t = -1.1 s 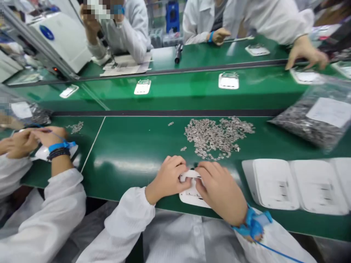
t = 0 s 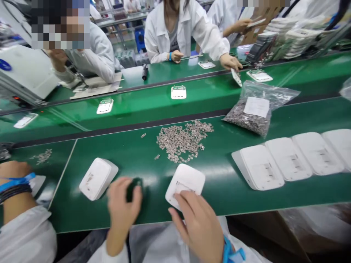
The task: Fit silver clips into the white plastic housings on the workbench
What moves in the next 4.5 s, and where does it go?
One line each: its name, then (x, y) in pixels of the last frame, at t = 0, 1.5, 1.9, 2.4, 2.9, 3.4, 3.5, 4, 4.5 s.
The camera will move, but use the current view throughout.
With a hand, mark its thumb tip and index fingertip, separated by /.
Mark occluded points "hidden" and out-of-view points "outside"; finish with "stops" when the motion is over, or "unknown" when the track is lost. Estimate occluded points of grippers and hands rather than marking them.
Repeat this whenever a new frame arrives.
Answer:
white plastic housing: (185, 187) (170, 201) stops
left hand: (133, 190)/(129, 183) (144, 171)/(147, 173) (145, 173)/(144, 175) (152, 177)/(154, 181) (151, 176)/(145, 183) (148, 179)/(146, 185) (150, 180)/(151, 186) (146, 169)/(142, 181) (112, 176)/(112, 179)
right hand: (178, 206)/(177, 199) (154, 169)/(151, 171) (156, 171)/(148, 172) (153, 162)/(161, 172) (148, 174)/(156, 176) (148, 171)/(155, 178) (147, 169)/(156, 176) (154, 177)/(159, 183) (145, 173)/(148, 171)

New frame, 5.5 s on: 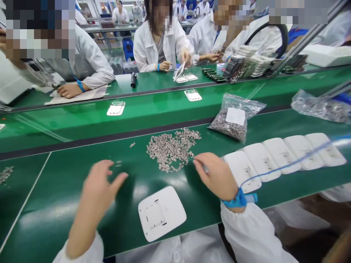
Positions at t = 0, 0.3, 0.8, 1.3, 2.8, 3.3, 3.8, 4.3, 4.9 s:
white plastic housing: (162, 213) (162, 213) (163, 210) (160, 216) (157, 217) (156, 219) (107, 220) (70, 229) (70, 229)
white plastic housing: (242, 171) (242, 171) (242, 171) (242, 171) (242, 171) (242, 171) (242, 171) (174, 212) (169, 214)
left hand: (129, 177)/(121, 165) (136, 186)/(132, 172) (144, 206)/(145, 200) (145, 211)/(144, 203) (149, 205)/(146, 206) (148, 207)/(147, 206) (96, 219)/(87, 217) (164, 214)/(163, 202) (98, 231)/(113, 217)
right hand: (199, 162)/(196, 162) (184, 167)/(183, 166) (193, 168)/(189, 168) (168, 202)/(165, 205) (161, 218)/(157, 207) (163, 212)/(155, 208) (186, 207)/(186, 192) (190, 189)/(184, 183) (187, 179)/(185, 181)

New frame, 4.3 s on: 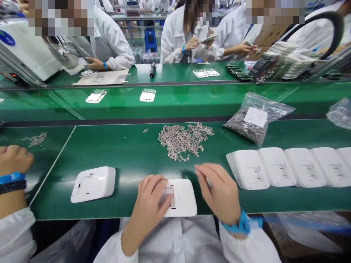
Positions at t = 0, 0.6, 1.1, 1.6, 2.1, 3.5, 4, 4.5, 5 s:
white plastic housing: (177, 197) (173, 194) (175, 191) (175, 190) (171, 191) (174, 193) (173, 192) (171, 191) (165, 194)
left hand: (168, 194)/(169, 183) (113, 192)/(125, 186) (162, 189)/(166, 187) (160, 190)/(162, 189) (158, 191)/(162, 192) (162, 182)/(161, 184) (162, 182)/(160, 184) (162, 182)/(160, 184) (157, 183)/(156, 184)
right hand: (196, 175)/(192, 169) (195, 167)/(193, 168) (169, 185)/(160, 178) (164, 188)/(160, 191) (165, 187)/(157, 186) (167, 188)/(167, 182) (174, 191)/(168, 185) (174, 190)/(168, 186) (166, 188)/(162, 182)

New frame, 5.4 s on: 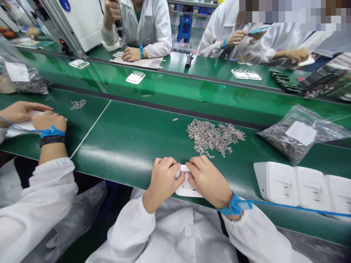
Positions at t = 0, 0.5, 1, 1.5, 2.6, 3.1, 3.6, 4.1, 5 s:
white plastic housing: (188, 181) (189, 180) (188, 180) (117, 140) (117, 140) (117, 140) hidden hidden hidden
white plastic housing: (278, 183) (278, 183) (278, 183) (224, 185) (182, 175) (176, 174) (177, 173) stops
left hand: (181, 170)/(180, 172) (181, 169)/(179, 172) (174, 169)/(173, 170) (183, 174)/(183, 162) (169, 167)/(168, 164) (167, 164)/(165, 166) (166, 161)/(165, 166) (170, 164)/(166, 166) (169, 163)/(166, 164)
right hand: (190, 170)/(186, 166) (191, 170)/(184, 166) (197, 171)/(192, 165) (213, 196)/(213, 186) (185, 163)/(180, 169) (179, 165)/(177, 167) (174, 161)/(174, 165) (177, 165)/(179, 166) (179, 166)/(175, 165)

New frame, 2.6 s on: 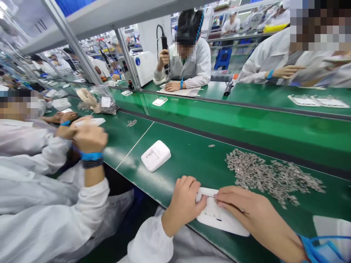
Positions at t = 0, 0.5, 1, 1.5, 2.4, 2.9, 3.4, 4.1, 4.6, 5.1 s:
white plastic housing: (220, 211) (212, 206) (213, 205) (215, 206) (215, 205) (215, 205) (178, 173) (171, 168) stops
white plastic housing: (335, 235) (335, 235) (335, 235) (335, 235) (335, 235) (335, 235) (335, 235) (335, 235) (335, 235) outside
left hand: (203, 195)/(202, 191) (202, 191)/(199, 193) (201, 188)/(199, 193) (205, 192)/(200, 193) (204, 191)/(200, 191) (205, 192)/(202, 194) (172, 171)/(168, 166) (292, 260)/(280, 259) (328, 261)/(316, 250) (324, 248)/(321, 239)
right hand: (227, 197)/(218, 202) (216, 196)/(214, 198) (210, 191)/(210, 195) (213, 196)/(216, 198) (216, 198)/(211, 196) (218, 198)/(212, 197) (271, 204)/(265, 198) (273, 206)/(260, 201) unknown

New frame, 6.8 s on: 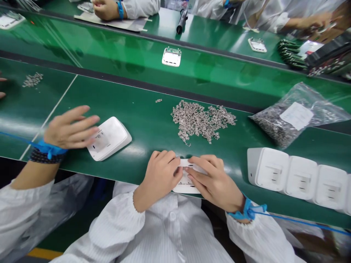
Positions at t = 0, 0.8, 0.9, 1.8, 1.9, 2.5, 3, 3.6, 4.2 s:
white plastic housing: (188, 177) (180, 170) (152, 157) (92, 131) stops
white plastic housing: (269, 169) (269, 169) (269, 164) (180, 179) (180, 179) (169, 174) stops
small silver clip: hidden hidden hidden (190, 150) (191, 157) (173, 168) (170, 199) (174, 195) (181, 178)
left hand: (179, 165)/(178, 167) (160, 161)/(160, 161) (137, 154)/(137, 153) (166, 170)/(170, 162) (174, 171)/(173, 156) (170, 172)/(174, 168) (163, 198)/(164, 201) (166, 205)/(173, 208) (174, 184)/(179, 188)
right hand: (192, 175)/(185, 170) (225, 168)/(229, 158) (244, 168)/(259, 161) (194, 147)/(192, 150) (198, 154)/(193, 154) (179, 171)/(176, 169) (186, 203)/(169, 211) (186, 197)/(173, 200) (187, 184)/(189, 176)

